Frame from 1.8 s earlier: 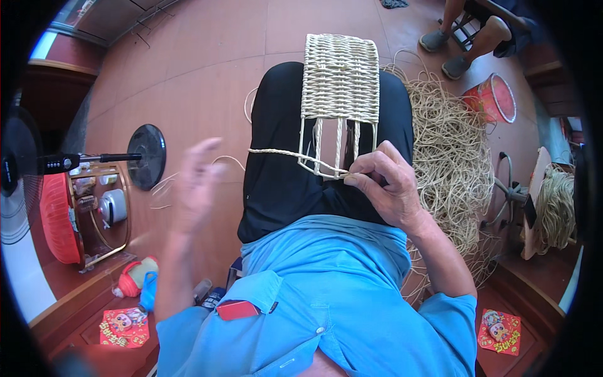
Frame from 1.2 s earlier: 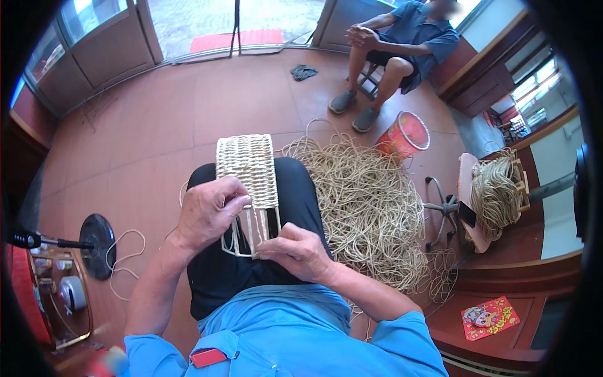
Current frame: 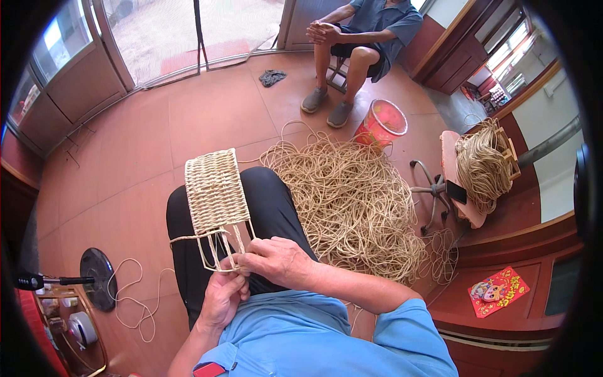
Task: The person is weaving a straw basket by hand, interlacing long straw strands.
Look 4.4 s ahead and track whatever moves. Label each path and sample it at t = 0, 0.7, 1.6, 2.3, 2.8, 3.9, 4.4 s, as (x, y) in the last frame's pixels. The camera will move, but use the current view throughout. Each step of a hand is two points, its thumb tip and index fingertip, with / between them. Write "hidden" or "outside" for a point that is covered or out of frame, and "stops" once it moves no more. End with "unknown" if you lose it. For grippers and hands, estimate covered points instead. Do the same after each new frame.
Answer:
partly woven straw basket: (219, 207) (219, 206) (219, 185) stops
long straw weaving strand: (177, 239) (179, 271) (172, 250) (152, 280) (171, 244) (167, 230) (168, 278)
left hand: (241, 272)/(241, 255) (254, 283)/(249, 296) (147, 269)/(141, 281) (85, 335)/(83, 339) (225, 260)/(215, 247) (199, 252)/(196, 244) (111, 323)/(110, 324)
right hand: (252, 267)/(242, 260) (250, 271)/(247, 264) (227, 224)/(233, 219) (226, 227)/(234, 225) (237, 223)/(243, 221) (237, 224)/(240, 219) (235, 227)/(237, 222)

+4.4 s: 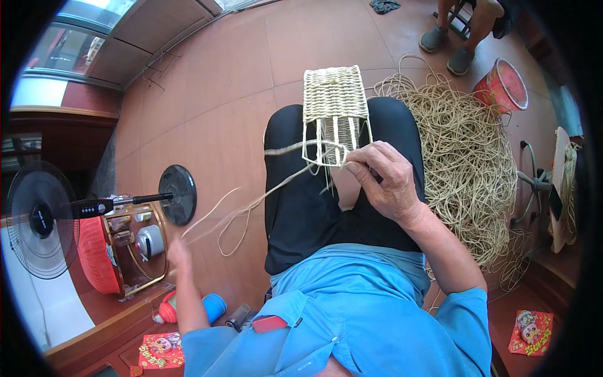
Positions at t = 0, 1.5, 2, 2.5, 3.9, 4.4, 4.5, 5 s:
partly woven straw basket: (336, 111) (338, 110) (339, 110) (338, 108) (336, 107) (330, 116) (349, 109) (342, 114)
long straw weaving strand: (254, 203) (273, 138) (274, 133) (276, 140) (259, 198) (312, 178) (322, 175) (264, 178)
left hand: (181, 239)/(180, 239) (345, 167)/(345, 150) (347, 167)/(348, 154) (339, 175)/(346, 175) (171, 219)/(166, 204) (313, 205)/(311, 197) (325, 202)/(324, 191) (232, 202)/(234, 207)
right hand: (350, 165)/(353, 160) (344, 171)/(347, 163) (343, 171)/(346, 163) (344, 169)/(347, 162) (336, 166)/(349, 166) (340, 164)/(340, 156) (357, 161)/(358, 152) (354, 162)/(355, 156)

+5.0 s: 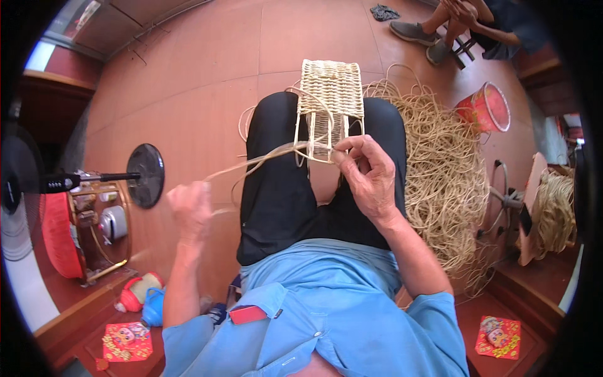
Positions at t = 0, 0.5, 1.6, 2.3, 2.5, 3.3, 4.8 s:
long straw weaving strand: (240, 166) (238, 165) (239, 168) (241, 168) (240, 168) (235, 157) (231, 218)
left hand: (202, 189)/(203, 195) (206, 174)/(207, 165) (296, 191)/(298, 165) (337, 168)/(336, 145) (343, 167)/(343, 146) (292, 227)/(285, 232) (151, 201)/(143, 192)
right hand: (337, 156)/(339, 150) (338, 158)/(338, 154) (335, 161)/(336, 157) (337, 160)/(336, 154) (338, 160)/(336, 154) (331, 171)/(337, 159) (330, 160)/(339, 162)

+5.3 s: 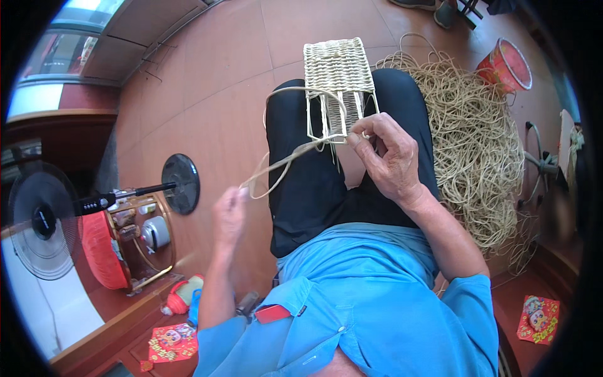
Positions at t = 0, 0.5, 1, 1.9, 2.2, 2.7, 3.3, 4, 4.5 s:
long straw weaving strand: (269, 170) (265, 190) (269, 183) (268, 239) (287, 227) (263, 110) (266, 136) (264, 182) (274, 167)
left hand: (239, 193)/(242, 197) (244, 191)/(247, 180) (288, 201)/(283, 188) (215, 199)/(213, 189) (296, 153)/(298, 141) (310, 133)/(312, 121) (353, 168)/(353, 183) (218, 221)/(215, 226) (247, 188)/(243, 173)
right hand: (352, 137)/(358, 134) (353, 138)/(352, 131) (351, 138)/(351, 131) (349, 140)/(347, 132) (350, 143)/(349, 135) (355, 144)/(351, 136) (362, 144)/(354, 136) (343, 148)/(354, 141) (345, 143)/(355, 140)

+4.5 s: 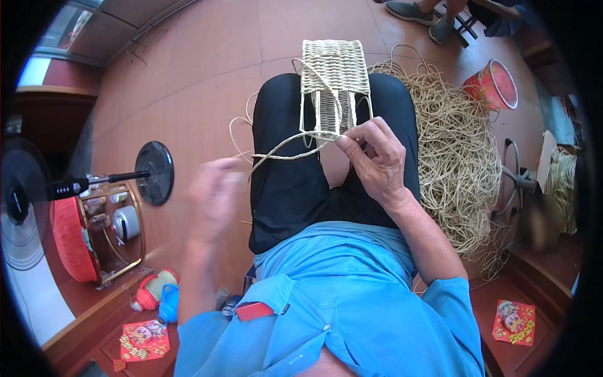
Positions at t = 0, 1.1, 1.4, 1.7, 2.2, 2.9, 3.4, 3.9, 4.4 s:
long straw weaving strand: (264, 157) (252, 166) (311, 170) (236, 165) (250, 173) (253, 164) (304, 117) (315, 80) (242, 170)
left hand: (231, 179)/(228, 162) (201, 171)/(204, 164) (305, 179)/(301, 164) (168, 191)/(170, 191) (184, 182)/(179, 162) (203, 166)/(201, 152) (289, 112)/(288, 110) (304, 103)/(302, 84) (343, 165)/(326, 122)
right hand: (338, 140)/(348, 139) (340, 139)/(345, 132) (336, 138)/(340, 130) (338, 138)/(339, 131) (337, 141)/(337, 134) (337, 139)/(340, 133) (334, 147)/(338, 139) (342, 143)/(345, 135) (351, 143)/(347, 135)

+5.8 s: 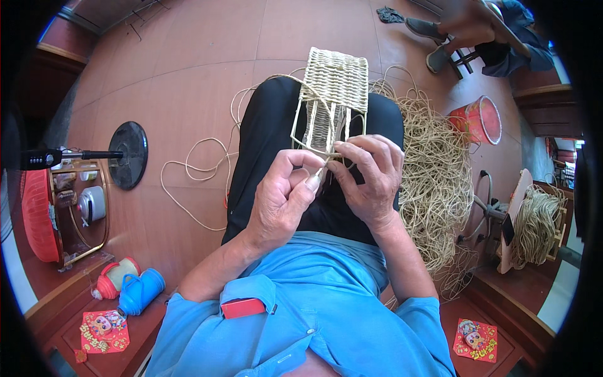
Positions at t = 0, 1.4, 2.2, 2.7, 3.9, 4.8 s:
long straw weaving strand: (229, 156) (189, 184) (188, 160) (232, 171) (242, 146) (234, 190)
left hand: (313, 179)/(315, 163) (85, 199)/(80, 188) (97, 200)/(98, 199) (279, 179)/(280, 167) (312, 185)/(319, 162) (181, 215)/(174, 217)
right hand: (337, 160)/(338, 145) (323, 158)/(331, 159) (322, 171)/(327, 164) (322, 168)/(326, 164) (329, 168)/(328, 163) (322, 171)/(333, 168)

